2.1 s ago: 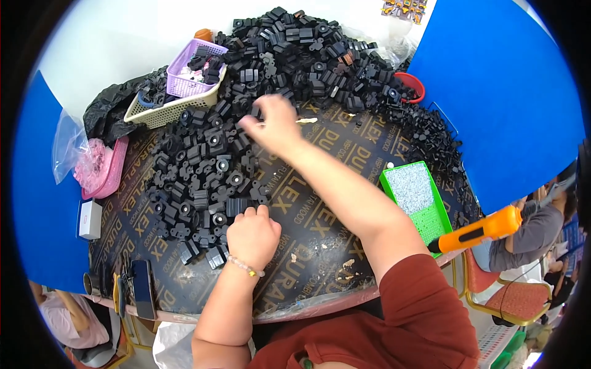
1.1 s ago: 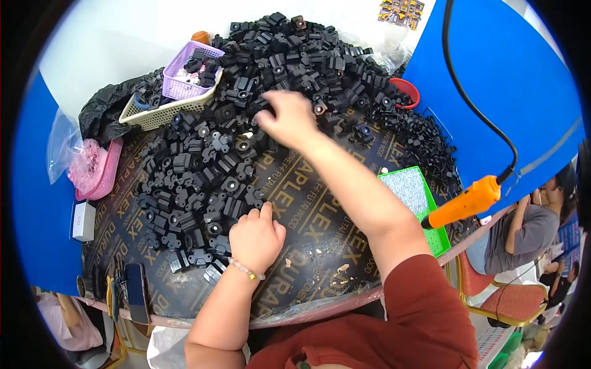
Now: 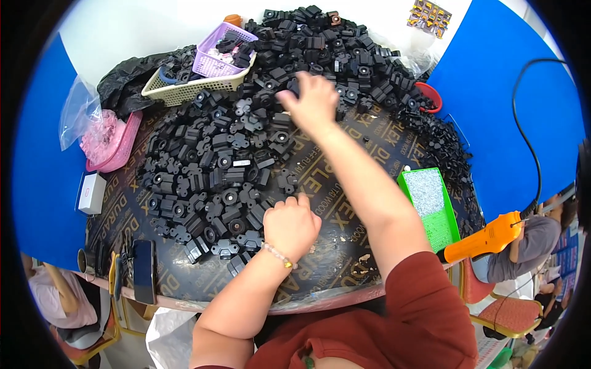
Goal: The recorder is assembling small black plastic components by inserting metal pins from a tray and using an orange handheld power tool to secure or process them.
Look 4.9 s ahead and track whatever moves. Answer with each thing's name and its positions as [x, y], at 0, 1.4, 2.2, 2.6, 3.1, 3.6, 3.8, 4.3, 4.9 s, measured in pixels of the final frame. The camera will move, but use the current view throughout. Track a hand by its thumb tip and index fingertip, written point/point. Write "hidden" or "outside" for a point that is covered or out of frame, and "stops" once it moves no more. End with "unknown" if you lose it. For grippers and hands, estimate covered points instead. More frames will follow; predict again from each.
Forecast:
handful of small black plastic clips: hidden hidden hidden [428, 141] [425, 139] [365, 235] [372, 244] stops
small black plastic clip: hidden hidden hidden hidden hidden hidden hidden [379, 196] [352, 191]
left hand: [308, 214]/[301, 205] [323, 220]/[322, 200] [329, 223]/[329, 206] [326, 221]/[327, 204] [324, 207]/[325, 191] [321, 187]/[325, 173] [319, 198]/[323, 177] [322, 194]/[328, 176] [330, 202]/[322, 176]
right hand: [282, 98]/[303, 77] [421, 137]/[438, 129] [415, 153]/[423, 127] [420, 149]/[419, 139] [403, 143]/[402, 136] [343, 241]/[340, 211] [370, 222]/[355, 200] [367, 203]/[357, 183] [354, 191]/[352, 178]

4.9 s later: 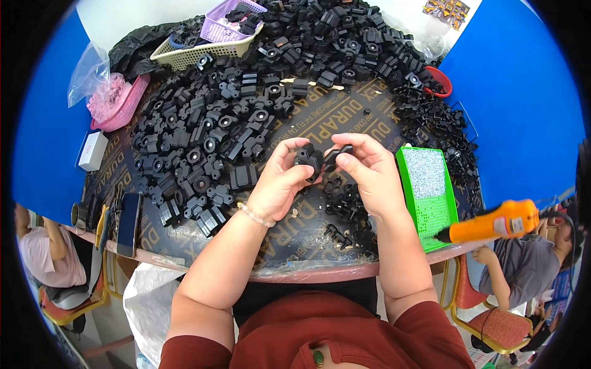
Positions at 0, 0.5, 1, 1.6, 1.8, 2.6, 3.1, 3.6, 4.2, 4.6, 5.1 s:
black plastic housing: [308, 161] [314, 160] [315, 153] [349, 139] [338, 141] [351, 130] stops
black plastic housing: hidden hidden hidden hidden hidden [289, 153] [309, 150] [310, 152] [322, 161] [347, 145] [345, 142]
small black plastic clip: hidden hidden hidden hidden hidden [335, 146] [319, 153] [321, 155] hidden hidden hidden
left hand: [313, 166]/[309, 140] [303, 163]/[312, 135] [311, 158]/[305, 129] [286, 158]/[282, 124] [262, 159]/[260, 131] [301, 159]/[292, 138] [314, 165]/[303, 135] [321, 172]/[310, 133] [313, 174]/[305, 127] [249, 160]/[247, 133] [285, 163]/[284, 137]
right hand: [338, 155]/[337, 141] [337, 159]/[338, 152] [334, 161]/[331, 147] [339, 146]/[347, 130] [337, 144]/[343, 132] [330, 158]/[335, 149] [328, 160]/[322, 145] [332, 157]/[323, 145] [322, 170]/[321, 144] [341, 155]/[346, 142] [316, 200]/[319, 187]

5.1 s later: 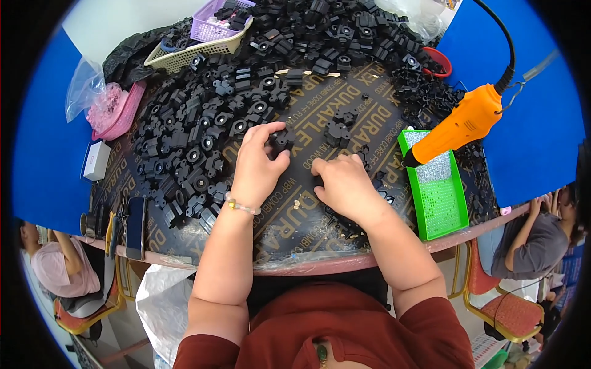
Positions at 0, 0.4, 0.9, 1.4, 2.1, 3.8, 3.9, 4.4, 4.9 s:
black plastic housing: [281, 141] [294, 138] [304, 145] [319, 157] [327, 155] hidden hidden hidden hidden
small black plastic clip: [319, 181] [324, 135] [318, 146] hidden hidden hidden hidden hidden hidden
left hand: [283, 154]/[280, 128] [307, 159]/[285, 116] [301, 165]/[296, 120] [322, 178]/[318, 130] [265, 157]/[264, 129] [301, 147]/[311, 130] [301, 147]/[311, 130] [305, 149]/[311, 130] [302, 151]/[294, 126]
right hand: [318, 189]/[320, 176] [332, 141]/[330, 127] [326, 145]/[321, 138] [319, 166]/[316, 131] [323, 166]/[327, 148] [336, 145]/[330, 136] [336, 145]/[328, 137] [331, 149]/[328, 130] [333, 171]/[322, 146]

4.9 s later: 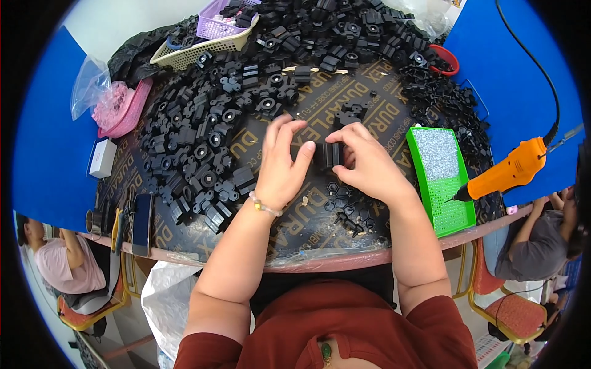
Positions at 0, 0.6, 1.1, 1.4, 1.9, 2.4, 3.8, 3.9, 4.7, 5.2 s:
black plastic housing: [332, 155] [340, 133] [345, 134] [346, 131] [346, 131] [346, 131] [346, 131] [346, 131] hidden hidden
black plastic housing: [244, 178] [244, 178] [244, 178] [244, 178] [272, 158] [298, 140] [300, 140] [300, 140] [314, 146] [326, 145]
small black plastic clip: hidden hidden hidden hidden hidden hidden [316, 152] [316, 153] [333, 147] hidden
left hand: [310, 147]/[302, 123] [289, 142]/[286, 124] [185, 172]/[189, 158] [157, 221]/[152, 213] [252, 188]/[250, 160] [291, 145]/[301, 124] [290, 150]/[306, 128] [289, 148]/[304, 126] [304, 157]/[309, 120] [292, 152]/[283, 121]
right hand: [341, 168]/[330, 142] [347, 142]/[345, 132] [344, 143]/[346, 130] [334, 176]/[336, 169] [330, 194]/[330, 190] [321, 186]/[323, 180] [339, 155]/[328, 150] [337, 157]/[327, 152] [336, 160]/[333, 135] [336, 165]/[328, 133]

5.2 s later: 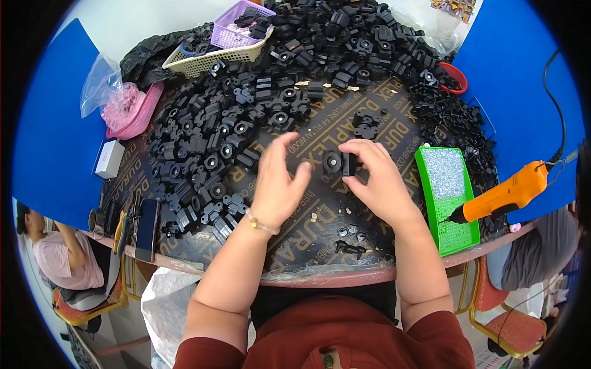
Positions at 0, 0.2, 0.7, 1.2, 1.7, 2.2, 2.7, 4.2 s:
black plastic housing: [338, 163] [342, 153] [350, 154] hidden hidden hidden hidden hidden
black plastic housing: [248, 159] [266, 160] [308, 163] [308, 157] [315, 163] [317, 157] [324, 157] [336, 175]
small black plastic clip: hidden hidden hidden [343, 178] [347, 152] [346, 149] [345, 155] hidden
left hand: [304, 168]/[297, 137] [271, 164]/[268, 138] [310, 176]/[308, 152] [303, 169]/[306, 140] [309, 171]/[315, 142] [309, 166]/[308, 140] [319, 170]/[311, 143] [318, 190]/[319, 134]
right hand: [347, 183]/[341, 151] [344, 173]/[337, 158] [360, 176]/[363, 165] [344, 186]/[339, 172] [357, 162]/[363, 149] [363, 154]/[359, 146] [360, 153]/[353, 146] [342, 183]/[334, 153]

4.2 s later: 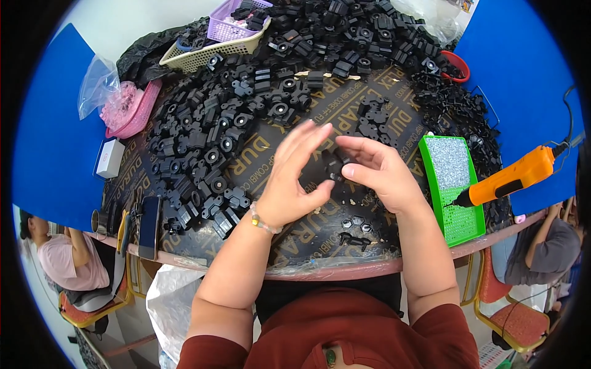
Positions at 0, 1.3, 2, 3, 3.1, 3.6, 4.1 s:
black plastic housing: [338, 165] [358, 146] hidden hidden hidden hidden hidden
black plastic housing: hidden [304, 154] [327, 158] [334, 162] [333, 160] [332, 161] [335, 157]
left hand: [320, 181]/[319, 123] [304, 147]/[308, 136] [320, 160]/[319, 134] [326, 186]/[333, 144] [323, 183]/[325, 136] [318, 177]/[327, 136] [282, 153]/[269, 117]
right hand: [344, 173]/[336, 143] [348, 211]/[341, 203] [351, 155]/[348, 145] [360, 149]/[354, 132] [359, 150]/[353, 132] [349, 159]/[343, 140] [343, 168]/[331, 141]

